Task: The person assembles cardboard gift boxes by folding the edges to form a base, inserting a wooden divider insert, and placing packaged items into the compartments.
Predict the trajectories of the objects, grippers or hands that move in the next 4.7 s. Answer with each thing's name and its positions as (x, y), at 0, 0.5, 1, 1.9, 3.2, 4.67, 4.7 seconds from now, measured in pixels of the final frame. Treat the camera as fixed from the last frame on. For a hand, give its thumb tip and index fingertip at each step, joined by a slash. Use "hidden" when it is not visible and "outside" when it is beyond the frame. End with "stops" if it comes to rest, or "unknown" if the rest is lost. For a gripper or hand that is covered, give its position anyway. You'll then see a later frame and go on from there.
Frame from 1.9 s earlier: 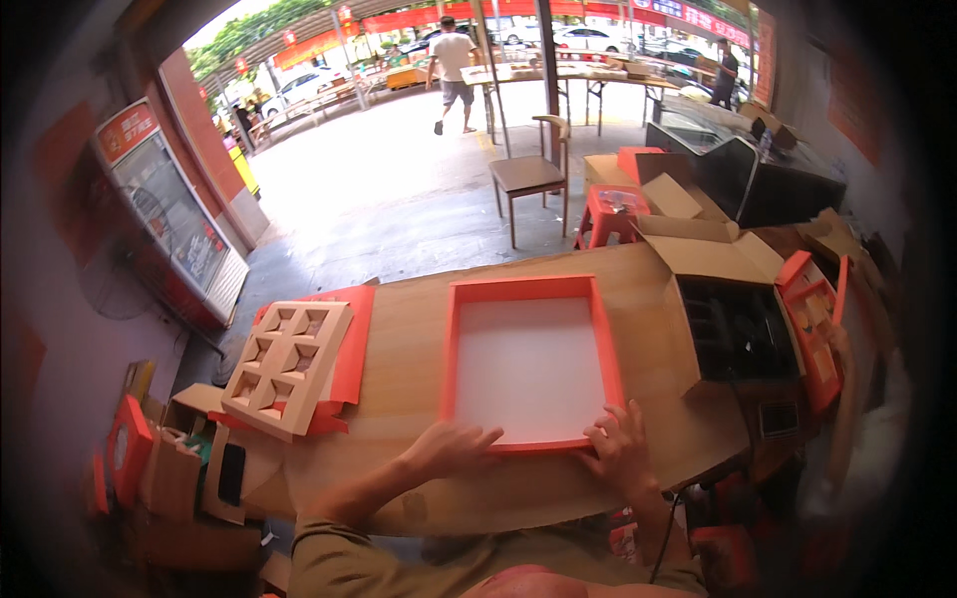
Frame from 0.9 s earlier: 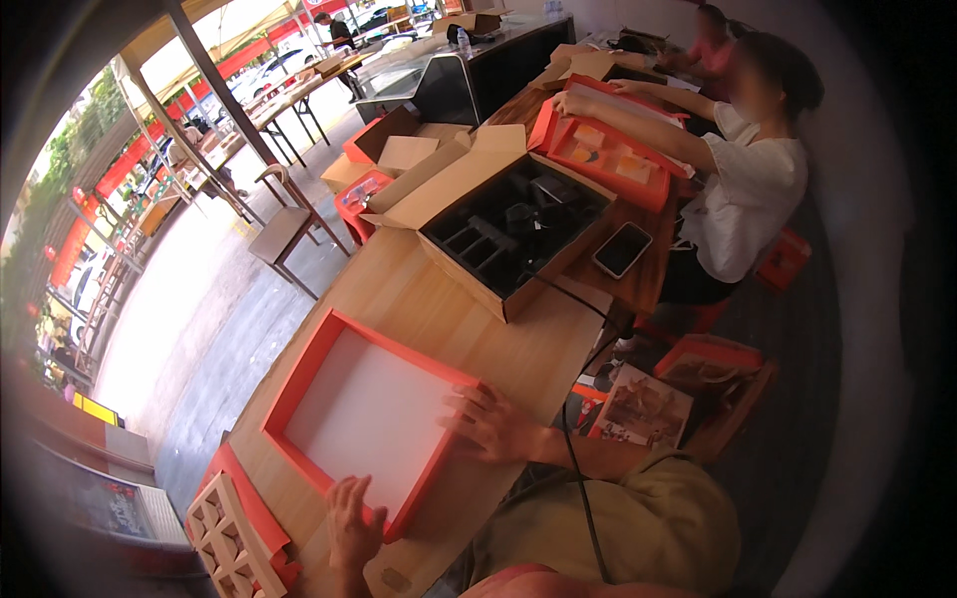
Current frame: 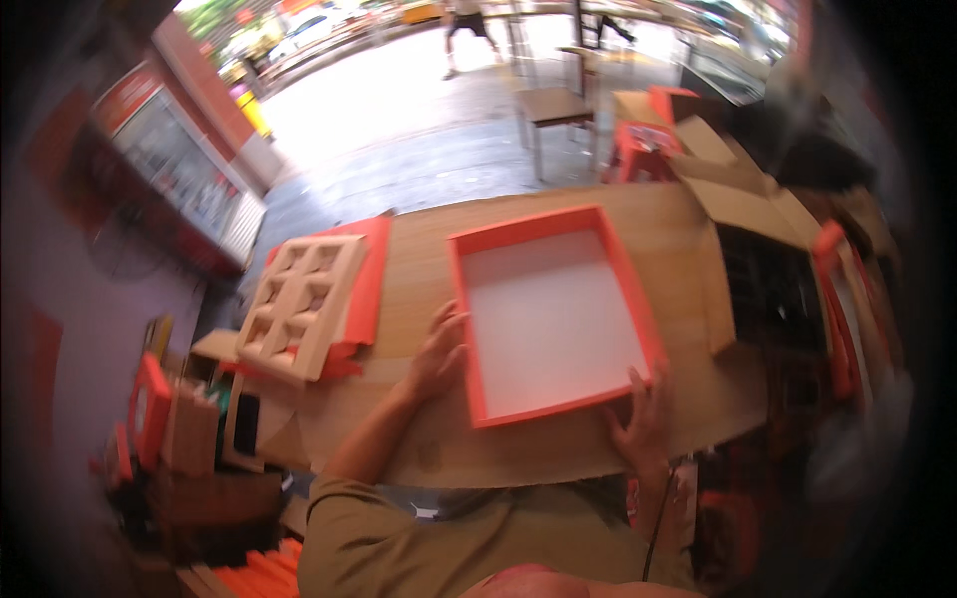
red gift box base: (550, 317) (539, 315) (493, 324) (500, 308) stops
tan six-compartment divider insert: (301, 303) (301, 303) (298, 308) (365, 233) (526, 263) (515, 368) (518, 369)
left hand: (463, 346)/(463, 315) (406, 320)/(392, 295) (330, 359)/(304, 342) (360, 358)/(354, 328) (406, 258)/(392, 230) (417, 417)/(425, 385) (418, 418)/(426, 388)
right hand: (606, 409)/(632, 370) (613, 404)/(634, 367) (579, 395)/(592, 351) (594, 228)/(591, 186) (627, 255)/(609, 223) (568, 249)/(553, 237) (567, 251)/(551, 240)

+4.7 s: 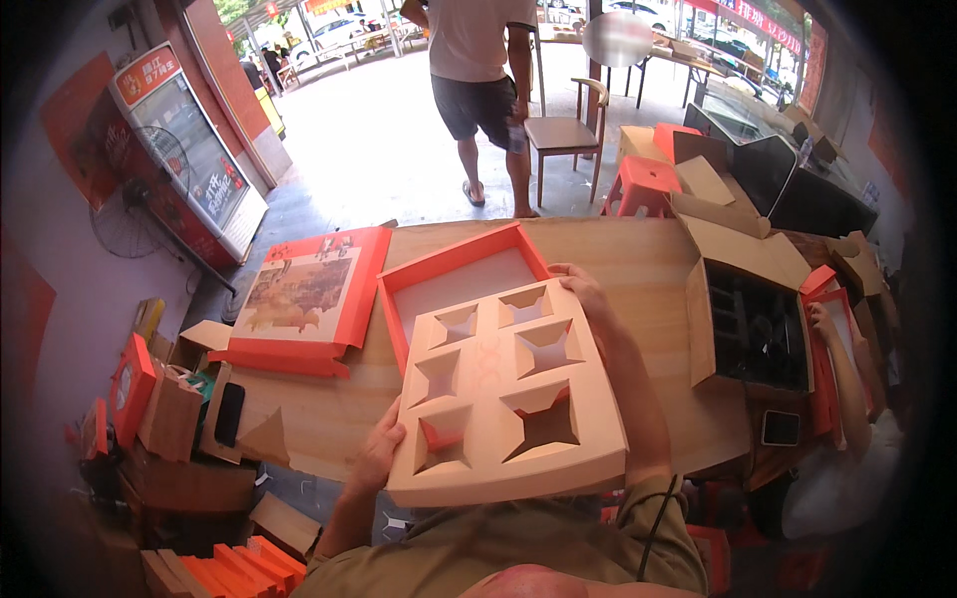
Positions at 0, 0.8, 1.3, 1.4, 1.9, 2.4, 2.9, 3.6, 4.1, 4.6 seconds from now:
red gift box base: (476, 306) (476, 306) (476, 306) (476, 306) (476, 306) (476, 306) (490, 324) (491, 324) (474, 326) (479, 328)
tan six-compartment divider insert: (501, 386) (504, 389) (465, 369) (474, 376) (470, 368) (475, 368) (480, 367) (474, 364) (477, 346) (483, 347)
left hand: (399, 422)/(410, 394) (429, 471)/(424, 465) (385, 451)/(357, 426) (391, 460)/(361, 433) (393, 449)/(348, 419) (388, 451)/(350, 421) (402, 426)/(390, 412) (398, 417)/(390, 402) (414, 411)/(405, 383) (417, 452)/(403, 384)
right hand: (561, 277)/(547, 265) (570, 264)/(549, 259) (542, 290)/(528, 267) (536, 293)/(528, 265) (542, 295)/(536, 268) (533, 299)/(528, 271) (530, 317)/(525, 278) (540, 330)/(530, 284) (548, 337)/(535, 277) (552, 323)/(538, 274)

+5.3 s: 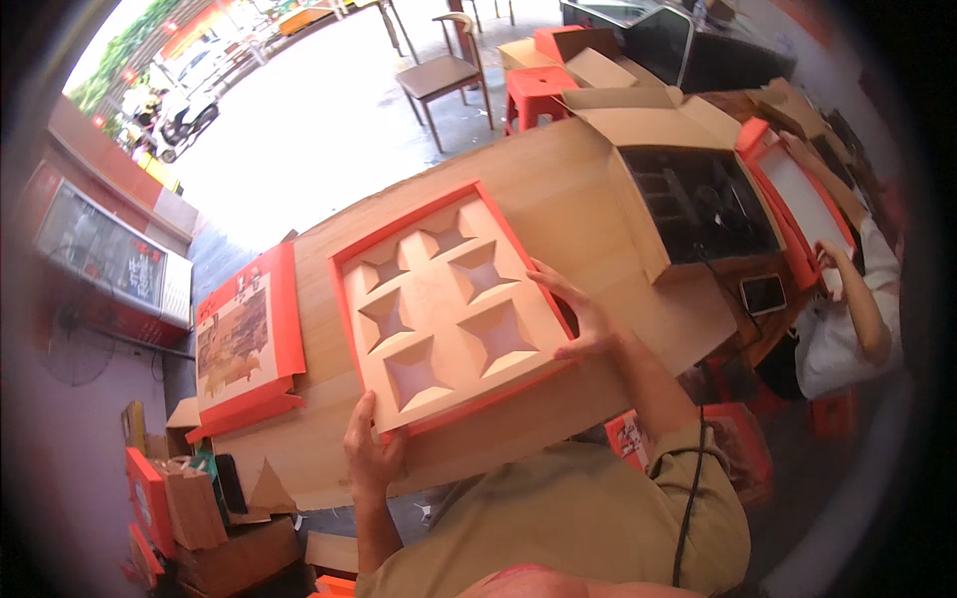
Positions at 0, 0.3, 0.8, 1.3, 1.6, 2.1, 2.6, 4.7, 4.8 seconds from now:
red gift box base: (449, 309) (449, 305) (444, 306) (449, 307) (462, 295) (460, 282) (459, 238) (449, 232) (449, 232)
tan six-compartment divider insert: (446, 315) (448, 307) (440, 307) (442, 301) (456, 292) (464, 277) (466, 229) (444, 235) (444, 235)
flat red printed box lid: (242, 345) (242, 345) (242, 345) (242, 345) (242, 345) (242, 345) (242, 345) (217, 335) (221, 334)
left hand: (401, 424)/(370, 392) (399, 417)/(383, 394) (414, 418)/(387, 381) (509, 343)/(521, 287) (474, 331)/(475, 278) (420, 383)/(416, 347) (307, 366)/(266, 334) (245, 346)/(239, 328) (254, 344)/(250, 328)
right hand: (555, 364)/(529, 270) (547, 362)/(523, 305) (537, 337)/(526, 310) (539, 362)/(543, 330) (563, 330)/(571, 302) (512, 373)/(518, 332) (524, 297)/(537, 274) (281, 346)/(257, 334) (291, 339)/(271, 335)

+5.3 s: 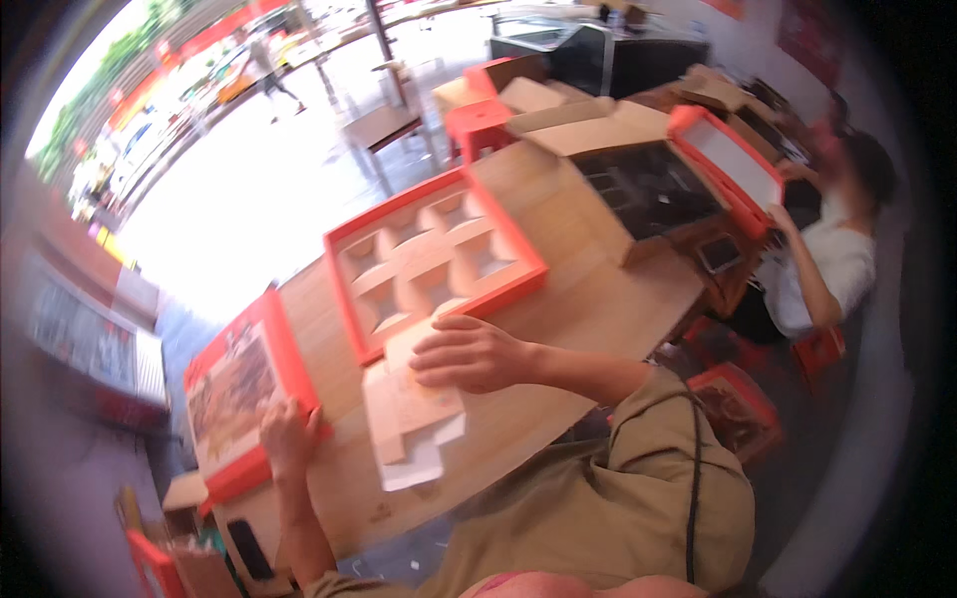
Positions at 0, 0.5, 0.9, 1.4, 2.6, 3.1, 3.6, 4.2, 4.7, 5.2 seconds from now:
flat red printed box lid: (242, 392) (268, 369) stops
small tan and orange carton: (414, 404) (473, 298) (445, 342) (439, 349) (437, 260) (446, 261) (435, 259) (454, 255) (431, 244) (432, 283)
left hand: (308, 411)/(293, 405) (305, 394)/(287, 383) (441, 375)/(427, 339) (425, 369)/(422, 345) (428, 290)/(395, 266) (430, 282)/(399, 259) (426, 277)/(406, 250) (395, 261)/(380, 233) (406, 285)/(349, 254) (375, 273)/(323, 243)
right hand: (436, 379)/(422, 378) (482, 289)/(467, 275) (467, 313)/(449, 307) (485, 344)/(468, 285) (455, 262)/(451, 205) (465, 265)/(444, 233) (453, 257)/(437, 214) (472, 255)/(443, 187) (423, 271)/(433, 225) (448, 265)/(424, 221)

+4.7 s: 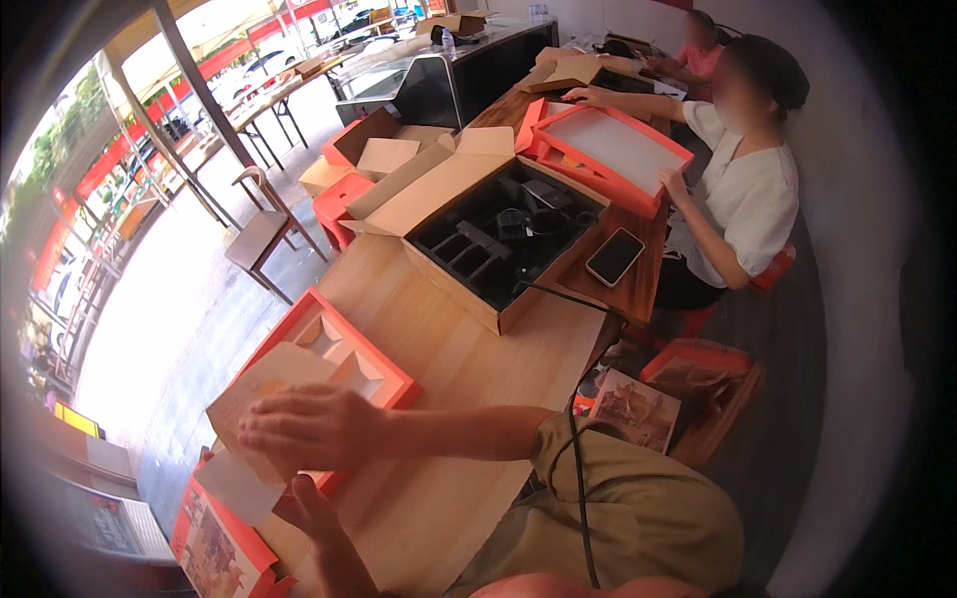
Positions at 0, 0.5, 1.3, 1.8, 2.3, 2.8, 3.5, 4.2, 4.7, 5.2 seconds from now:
small tan and orange carton: (272, 426) (289, 461) (291, 451) (316, 450) (317, 442) (316, 453) (304, 451) (309, 454) (318, 456) (303, 449)
left hand: (270, 468)/(218, 450) (243, 464)/(196, 446) (266, 459)/(262, 441) (245, 473)/(247, 449) (266, 468)/(259, 436) (278, 466)/(261, 431) (263, 465)/(253, 435) (285, 471)/(271, 436) (281, 451)/(267, 425) (291, 451)/(272, 428)
right hand: (274, 457)/(249, 430) (285, 454)/(250, 416) (291, 456)/(270, 422) (295, 468)/(252, 419) (294, 458)/(248, 415) (304, 467)/(250, 429) (299, 476)/(248, 420) (304, 482)/(248, 427) (294, 477)/(249, 423) (303, 461)/(260, 403)

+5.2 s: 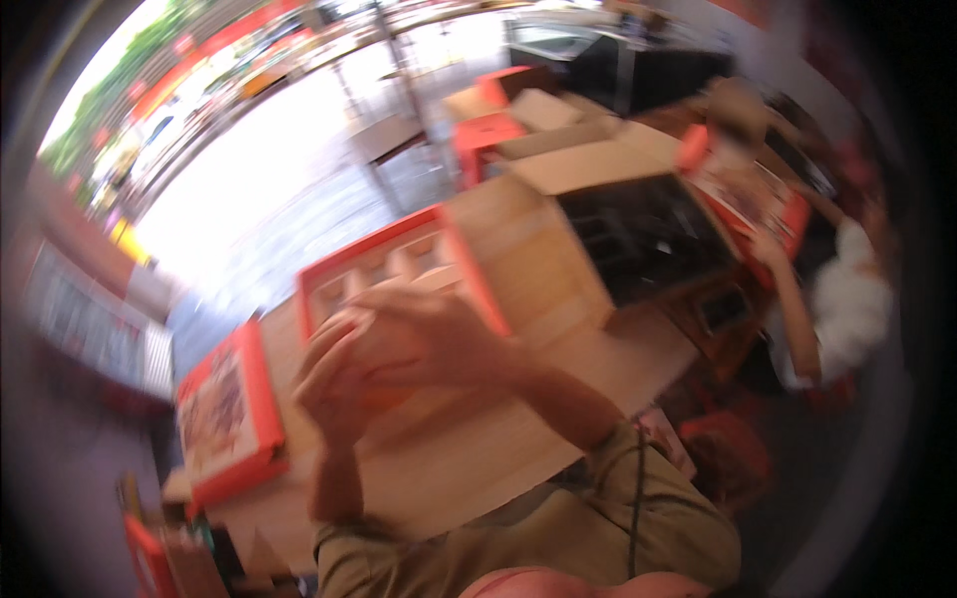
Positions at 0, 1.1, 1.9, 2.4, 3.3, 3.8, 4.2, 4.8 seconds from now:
small tan and orange carton: (377, 363) (363, 306) (379, 320) (392, 329) (379, 349) (382, 346) (385, 356) (333, 331)
left hand: (362, 360)/(353, 331) (358, 324)/(326, 291) (350, 328)/(339, 297) (365, 337)/(370, 316) (353, 354)/(354, 336) (346, 349)/(352, 313) (348, 359)/(355, 319) (332, 345)/(337, 302)
right hand: (371, 375)/(352, 303) (413, 278)/(394, 269) (394, 311)/(377, 248) (392, 348)/(366, 278) (369, 377)/(346, 315) (376, 370)/(349, 301) (381, 382)/(343, 298) (346, 351)/(342, 275)

